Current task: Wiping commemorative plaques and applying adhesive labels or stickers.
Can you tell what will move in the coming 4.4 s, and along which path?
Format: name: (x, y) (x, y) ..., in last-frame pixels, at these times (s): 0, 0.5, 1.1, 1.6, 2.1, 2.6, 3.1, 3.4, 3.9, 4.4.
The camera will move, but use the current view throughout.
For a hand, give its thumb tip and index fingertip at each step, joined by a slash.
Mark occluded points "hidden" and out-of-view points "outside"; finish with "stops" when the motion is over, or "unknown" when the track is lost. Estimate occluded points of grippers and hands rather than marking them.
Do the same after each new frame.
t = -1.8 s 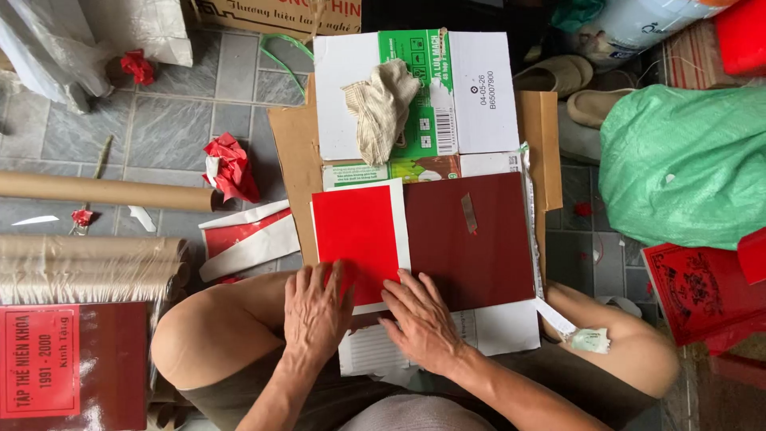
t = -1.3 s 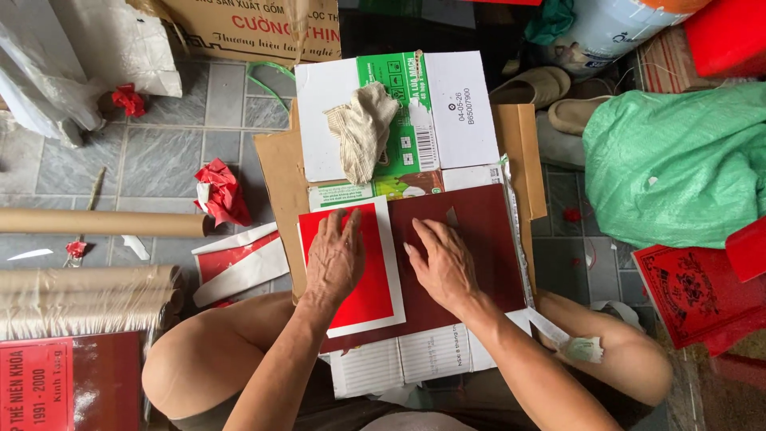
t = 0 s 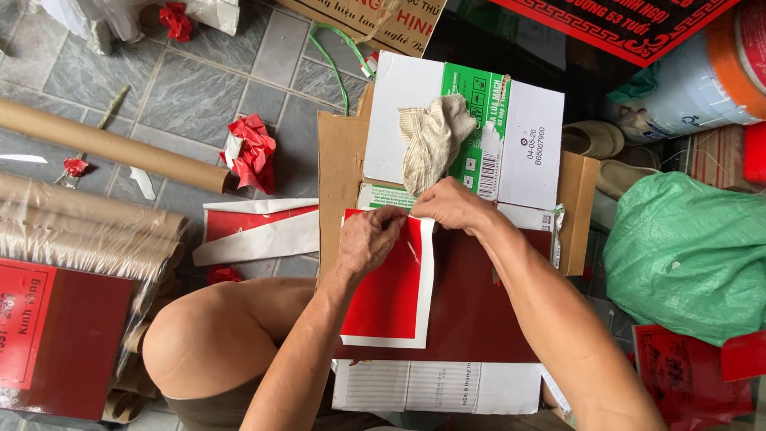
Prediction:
right hand: (416, 213)/(417, 216) (420, 218)/(416, 223) (433, 232)/(414, 209) (426, 231)/(419, 227) (420, 248)/(411, 250) (415, 288)/(408, 291) (418, 326)/(407, 336) (420, 349)/(412, 357) (422, 373)/(418, 385) (418, 403)/(414, 418)

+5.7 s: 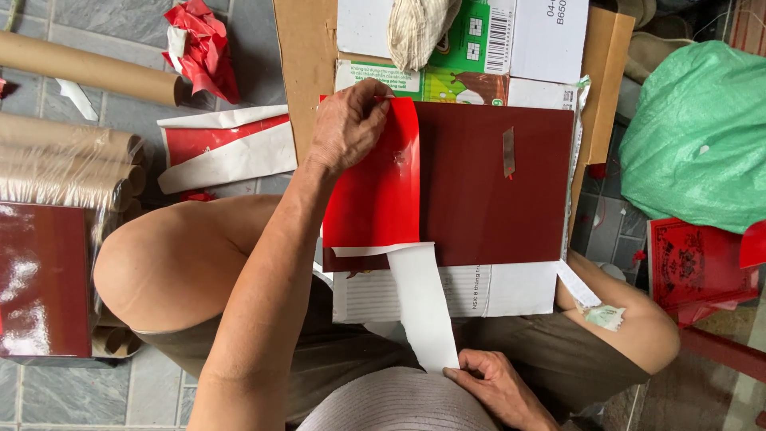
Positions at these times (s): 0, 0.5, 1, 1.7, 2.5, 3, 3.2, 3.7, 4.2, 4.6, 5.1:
white backing paper strip: (424, 309) (528, 335) (724, 376) hidden hidden hidden hidden hidden hidden hidden hidden
left hand: (385, 105)/(386, 97) (386, 102)/(387, 95) (388, 106)/(393, 100) (392, 109)/(405, 96) (382, 92)/(389, 56) (376, 86)/(386, 61) (375, 87)/(384, 64) (343, 213)/(315, 185) (332, 217)/(320, 206) stops
right hand: (447, 371)/(448, 380) (540, 398)/(536, 387) (538, 326)/(539, 298) (366, 244)/(399, 178) (381, 168)/(413, 100) (397, 293)/(401, 207) (401, 333)/(398, 248) (392, 225)/(404, 154) (384, 253)/(394, 180) (383, 174)/(402, 106) (387, 189)/(404, 125)

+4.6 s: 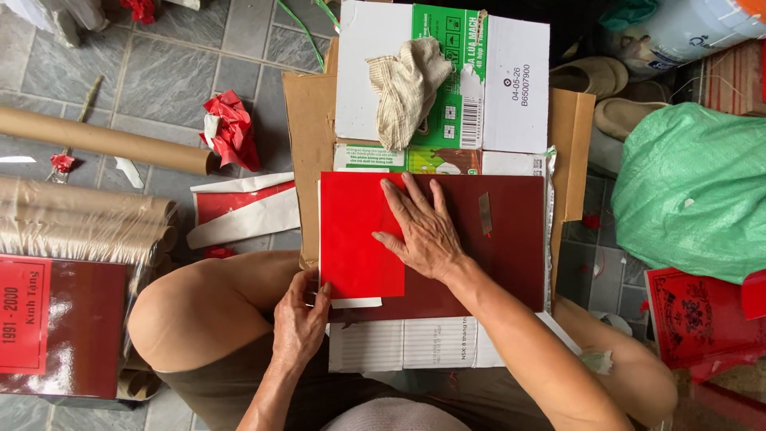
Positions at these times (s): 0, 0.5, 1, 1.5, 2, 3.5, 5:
bright red adhesive sheet: (361, 235) (363, 237) (368, 240) (362, 244) (361, 246) (419, 245) (413, 247)
left hand: (328, 283)/(320, 271) (331, 285)/(320, 272) (339, 269)/(323, 270) (340, 247)/(335, 263) (349, 248)/(337, 271) (397, 184)/(394, 186) (394, 259)/(401, 248)
right hand: (374, 240)/(385, 182) (379, 252)/(389, 197) (397, 340)/(409, 281) (389, 285)/(396, 247) (393, 278)/(398, 244) (415, 175)/(419, 187) (413, 173)/(417, 186)

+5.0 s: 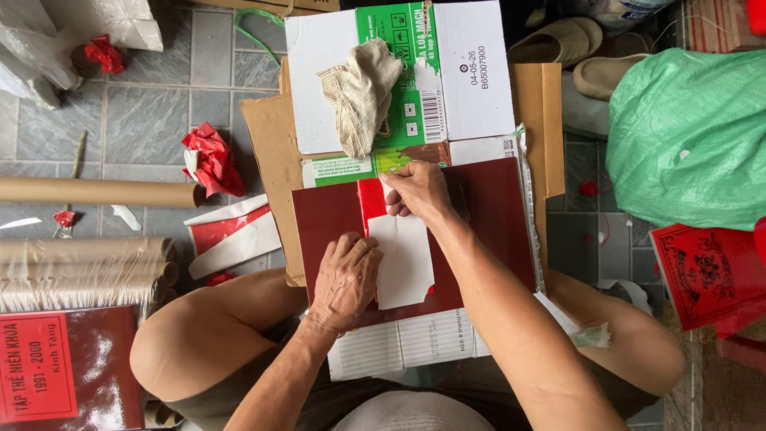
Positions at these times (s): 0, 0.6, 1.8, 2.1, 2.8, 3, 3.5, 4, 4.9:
bright red adhesive sheet: (396, 247) (392, 242) (392, 238) (395, 240) (392, 240) (386, 242) (391, 246) (390, 243) (363, 240)
white backing paper strip: (382, 232) (389, 283) (394, 335) (365, 355) (166, 185) (242, 196) stops
left hand: (374, 263)/(379, 251) (389, 325)/(390, 317) (403, 364)/(398, 364) (356, 375)/(350, 378) (86, 239)/(53, 228) (167, 276)/(187, 247) (381, 296)/(352, 256) (383, 282)/(351, 245) (398, 275)/(349, 256)
right hand: (383, 173)/(391, 184) (382, 173)/(389, 183) (379, 172)/(386, 181) (382, 174)/(388, 183) (399, 194)/(401, 189) (395, 202)/(413, 163) (386, 203)/(391, 170) (384, 187)/(386, 162) (360, 181)/(360, 170)

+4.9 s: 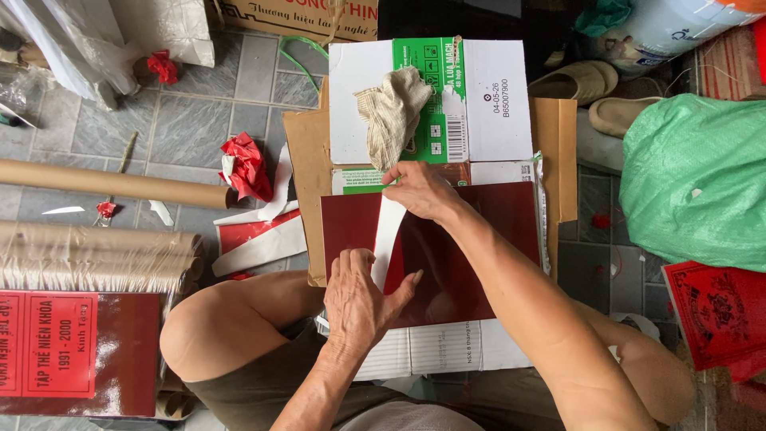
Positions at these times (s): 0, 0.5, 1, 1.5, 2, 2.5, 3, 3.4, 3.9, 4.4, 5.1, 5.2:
bright red adhesive sheet: (385, 245) (363, 253) (361, 252) (360, 250) (362, 249) (364, 250) (367, 246) (372, 244) (367, 242) (369, 241) (394, 236) (395, 233)
dark red glossy plaque: (432, 256) (432, 256) (432, 256) (432, 256) (432, 256) (430, 260) (436, 257) (441, 249) stops
left hand: (417, 280)/(372, 258) (335, 251)/(326, 264) (332, 249)/(325, 265) (328, 248)/(322, 264) (329, 247)/(324, 260) (333, 244)/(326, 257) (330, 247)/(321, 251) (332, 257)/(317, 245) (337, 251)/(323, 242) (335, 246)/(316, 233) (424, 269)/(407, 228) (420, 268)/(408, 227)
right hand: (385, 191)/(386, 182) (384, 176)/(387, 194) (374, 250)/(380, 192) (386, 356)/(374, 291) (359, 251)/(360, 194) (491, 296)/(536, 266) (525, 316)/(549, 302) (536, 297)/(555, 293) (400, 264)/(409, 226) (363, 251)/(369, 203) (402, 184)/(407, 180) (395, 179)/(398, 182)

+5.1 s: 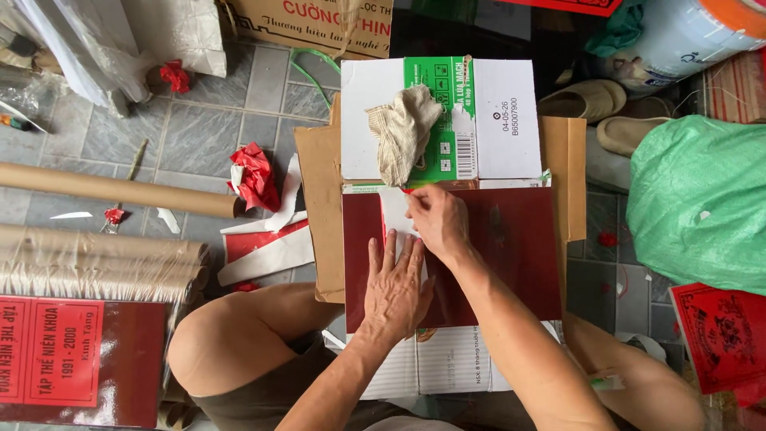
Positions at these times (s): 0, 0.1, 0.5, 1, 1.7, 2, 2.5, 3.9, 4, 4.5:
white backing paper strip: hidden hidden hidden hidden hidden hidden (398, 223) (415, 326) (414, 324) (383, 334)
left hand: (432, 279)/(415, 237) (428, 277)/(416, 236) (382, 193)/(374, 179) (385, 199)/(384, 197) (385, 208)/(390, 201) (389, 211)/(394, 206) (392, 245)/(398, 234) (425, 372)/(422, 373) (424, 371)/(422, 371) (352, 326)/(355, 318)
right hand: (411, 194)/(415, 191) (403, 190)/(406, 193) (401, 188)/(408, 195) stops

